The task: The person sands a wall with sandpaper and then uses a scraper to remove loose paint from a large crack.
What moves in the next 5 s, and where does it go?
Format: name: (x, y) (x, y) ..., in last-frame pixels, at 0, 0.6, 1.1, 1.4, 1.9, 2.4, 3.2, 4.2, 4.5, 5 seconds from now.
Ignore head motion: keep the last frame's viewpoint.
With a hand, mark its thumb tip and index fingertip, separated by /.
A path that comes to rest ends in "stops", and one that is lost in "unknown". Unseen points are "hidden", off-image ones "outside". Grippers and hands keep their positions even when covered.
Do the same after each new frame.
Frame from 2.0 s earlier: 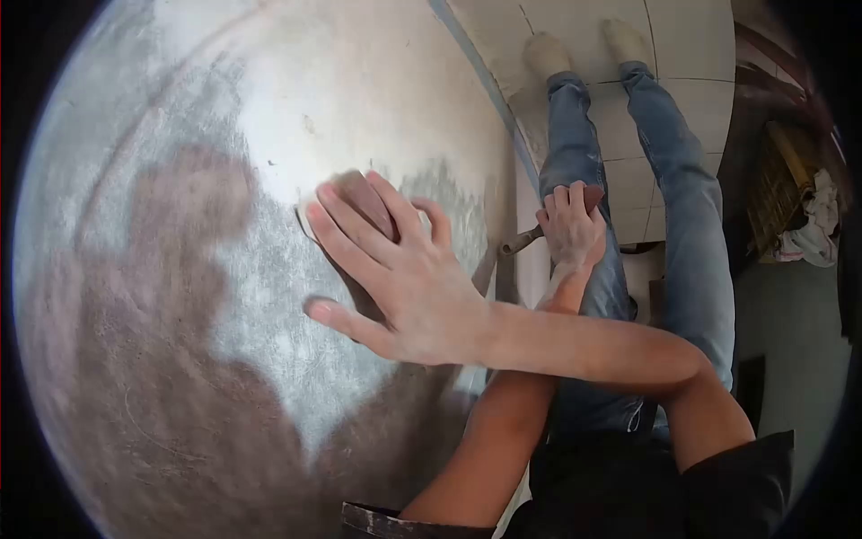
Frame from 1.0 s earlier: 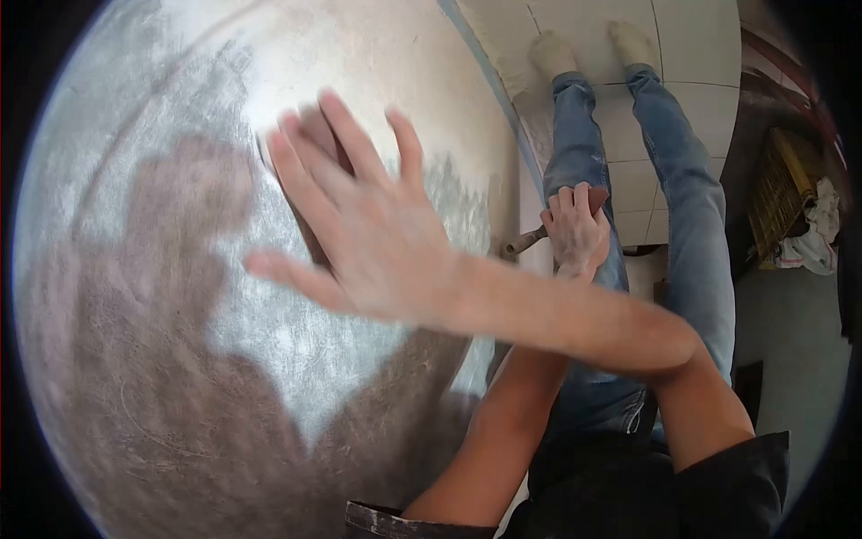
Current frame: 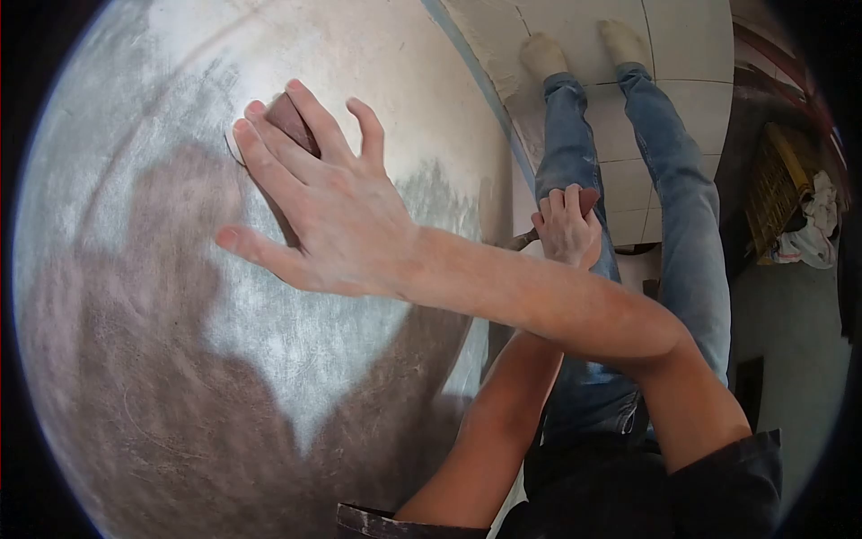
large brown sandpaper sheet: (279, 128) (332, 227) (275, 164) (316, 211) (270, 151) (319, 213) (367, 235) (380, 267) (384, 212) (358, 255)
small folded sandpaper piece: (586, 199) (586, 198) (586, 200) (586, 199) (585, 199) (584, 199) (563, 232) (518, 275) (497, 322) (501, 299)
left hand: (581, 209)/(576, 190) (584, 211)/(577, 190) (583, 211)/(576, 189) (583, 213)/(576, 191) (582, 212)/(574, 190) (584, 210)/(577, 190) (568, 238)/(574, 236) (528, 282)/(518, 274) (515, 314)/(514, 296) (508, 326)/(509, 305)
right hand: (242, 252)/(263, 136) (301, 321)/(294, 218) (257, 283)/(251, 169) (291, 319)/(287, 210) (238, 259)/(246, 152) (300, 319)/(297, 215) (350, 274)/(362, 224) (351, 306)/(357, 234) (354, 234)/(372, 176) (332, 277)/(344, 244)

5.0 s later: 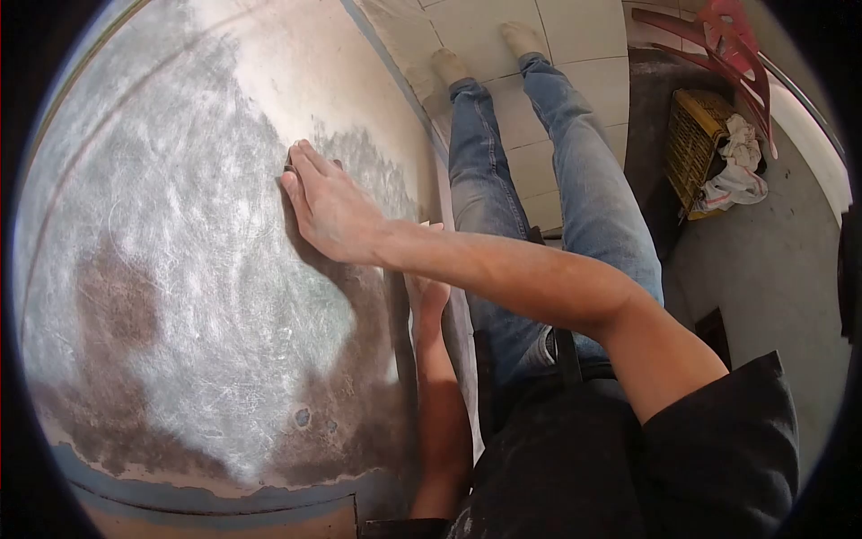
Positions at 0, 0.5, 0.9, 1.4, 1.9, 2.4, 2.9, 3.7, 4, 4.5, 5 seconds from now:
large brown sandpaper sheet: (310, 164) hidden hidden hidden hidden hidden hidden (286, 140) (269, 128) (264, 105) (261, 85)
small folded sandpaper piece: (428, 225) (422, 244) (426, 212) (428, 211) (420, 207) hidden hidden (415, 202) (413, 197) (402, 219) (397, 222)
left hand: (438, 245)/(437, 233) (432, 226)/(438, 222) (432, 223)/(437, 214) (435, 227)/(443, 225) (426, 217)/(429, 206) (427, 227)/(432, 226) (433, 221)/(434, 209) (424, 209)/(432, 209) (428, 213)/(428, 204) (416, 210)/(428, 222) (408, 204)/(421, 210)
right hand: (290, 174)/(298, 164) (313, 130)/(322, 137) (291, 145)/(301, 150) (302, 149)/(309, 147) (291, 146)/(304, 142) (303, 139)/(314, 140) (286, 128)/(293, 140) (263, 134)/(290, 98) (237, 118)/(261, 110) (253, 79)/(269, 73) (231, 78)/(249, 78)

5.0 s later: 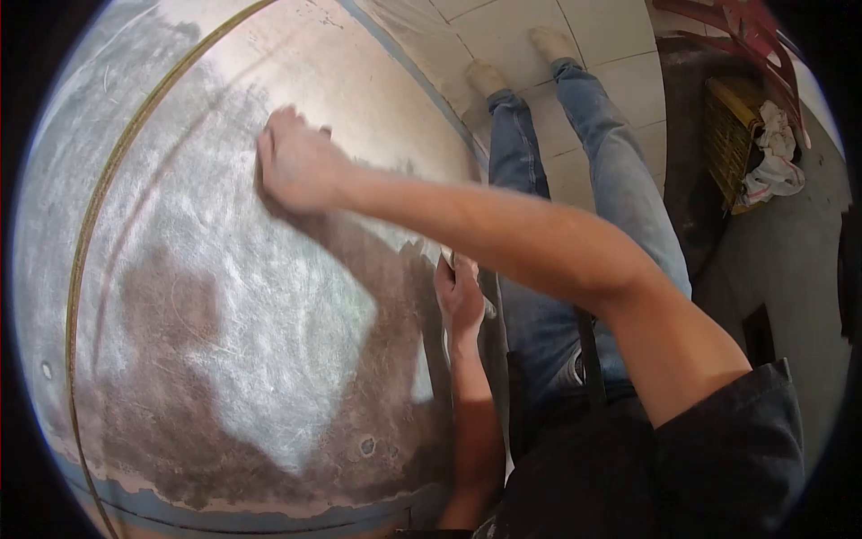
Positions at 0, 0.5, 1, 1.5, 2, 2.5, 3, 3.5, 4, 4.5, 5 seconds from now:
large brown sandpaper sheet: (298, 136) (306, 146) (308, 113) (289, 178) (312, 190) (333, 159) (361, 169) (361, 175) (362, 181) (363, 187) (385, 176)
small folded sandpaper piece: (448, 259) (450, 252) (451, 247) (458, 231) (495, 224) (484, 231) (475, 237) (466, 243) stops
left hand: (458, 242)/(472, 245) (462, 245)/(474, 246) (465, 244)/(469, 238) (470, 237)/(479, 225) (500, 227)/(502, 222) (484, 244)/(490, 236) (471, 244)/(480, 238) (473, 251)/(479, 247) (476, 255)/(473, 241) (481, 257)/(479, 244) (486, 255)/(480, 244)
right hand: (266, 134)/(284, 128) (273, 154)/(285, 134) (267, 113)/(291, 115) (225, 208)/(277, 145) (287, 220)/(300, 165) (303, 174)/(315, 139) (333, 165)/(339, 168) (348, 211)/(353, 196) (342, 181)/(355, 188) (334, 188)/(348, 176) (361, 168)/(370, 166)

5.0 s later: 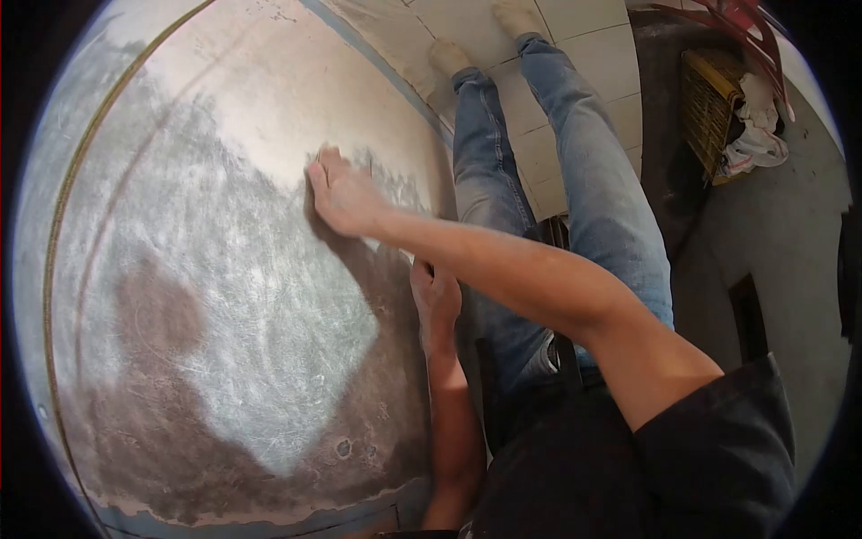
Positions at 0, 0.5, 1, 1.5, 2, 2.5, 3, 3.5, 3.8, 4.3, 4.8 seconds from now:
large brown sandpaper sheet: (339, 171) (324, 196) (318, 163) (299, 195) (287, 170) (293, 155) (491, 132) (753, 190) (762, 142) (789, 211) (688, 433)
small folded sandpaper piece: (431, 232) (431, 234) (424, 236) (417, 238) (421, 249) (425, 259) (444, 287) (468, 348) (476, 384) (515, 429) (594, 458)
left hand: (449, 244)/(444, 232) (443, 241)/(453, 236) (430, 245)/(436, 234) (434, 253)/(435, 237) (430, 251)/(440, 240) (432, 260)/(445, 250) (451, 294)/(460, 278) (474, 361)/(477, 335) (482, 398)/(479, 368) (520, 437)/(513, 420) (596, 462)/(583, 450)
right hand: (312, 166)/(325, 162) (285, 213)/(305, 177) (285, 149)/(308, 148) (275, 226)/(279, 182) (246, 202)/(263, 146) (266, 170)/(271, 131) (516, 120)/(489, 125) (764, 173)/(750, 170) (777, 135)/(758, 123) (822, 215)/(793, 182) (712, 459)/(694, 437)

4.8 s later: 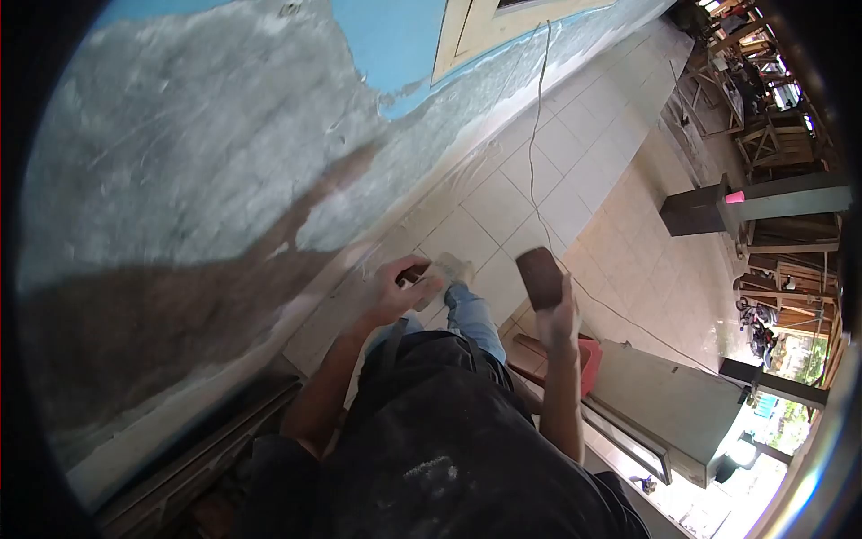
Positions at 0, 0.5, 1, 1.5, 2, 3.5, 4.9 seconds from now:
large brown sandpaper sheet: (540, 278) (506, 279) (533, 279) (475, 306) (411, 359) (227, 480) hidden
small folded sandpaper piece: (444, 274) (493, 288) (505, 294) (455, 283) (384, 351) (215, 475) (158, 449)
metal paint scraper: (411, 275) hidden hidden hidden hidden hidden (210, 483)
left hand: (439, 282)/(430, 268) (502, 301)/(473, 292) (516, 309)/(482, 296) (468, 293)/(441, 292) (389, 359)/(383, 347) (255, 479)/(218, 491) (168, 461)/(162, 451)
right hand: (571, 275)/(549, 265) (545, 291)/(510, 262) (569, 297)/(537, 260) (504, 301)/(475, 273) (397, 365)/(392, 342) (220, 488)/(217, 473) unknown

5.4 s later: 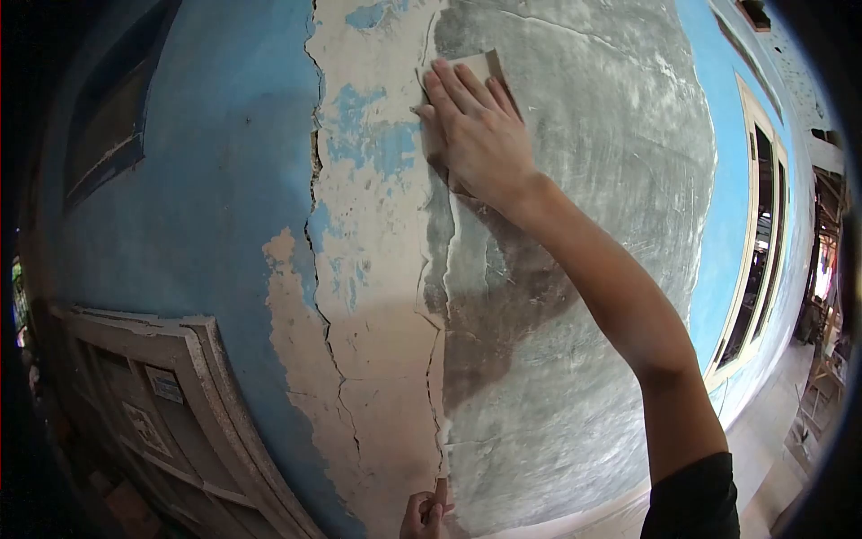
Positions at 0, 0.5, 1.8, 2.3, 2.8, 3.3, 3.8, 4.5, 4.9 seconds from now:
large brown sandpaper sheet: (467, 82) (462, 107) (456, 351) (375, 332) (363, 345) (363, 353) stops
small folded sandpaper piece: (440, 492) (431, 516) (416, 319) (333, 301) (394, 339) (394, 345) stops
metal paint scraper: hidden hidden (455, 436) (481, 391) (449, 141) (446, 131) (457, 137) (446, 127) (456, 132)
left hand: (439, 506)/(438, 499) (430, 527)/(430, 525) (420, 343)/(431, 335) (337, 328)/(344, 311) (391, 356)/(375, 350) (390, 365)/(378, 357) stops
right hand: (434, 114)/(434, 72) (427, 146)/(425, 101) (490, 348)/(509, 270) (514, 422)/(479, 377) (474, 174)/(449, 119) (441, 149)/(433, 114) (467, 176)/(452, 129) (464, 159)/(444, 115) (469, 170)/(451, 120)

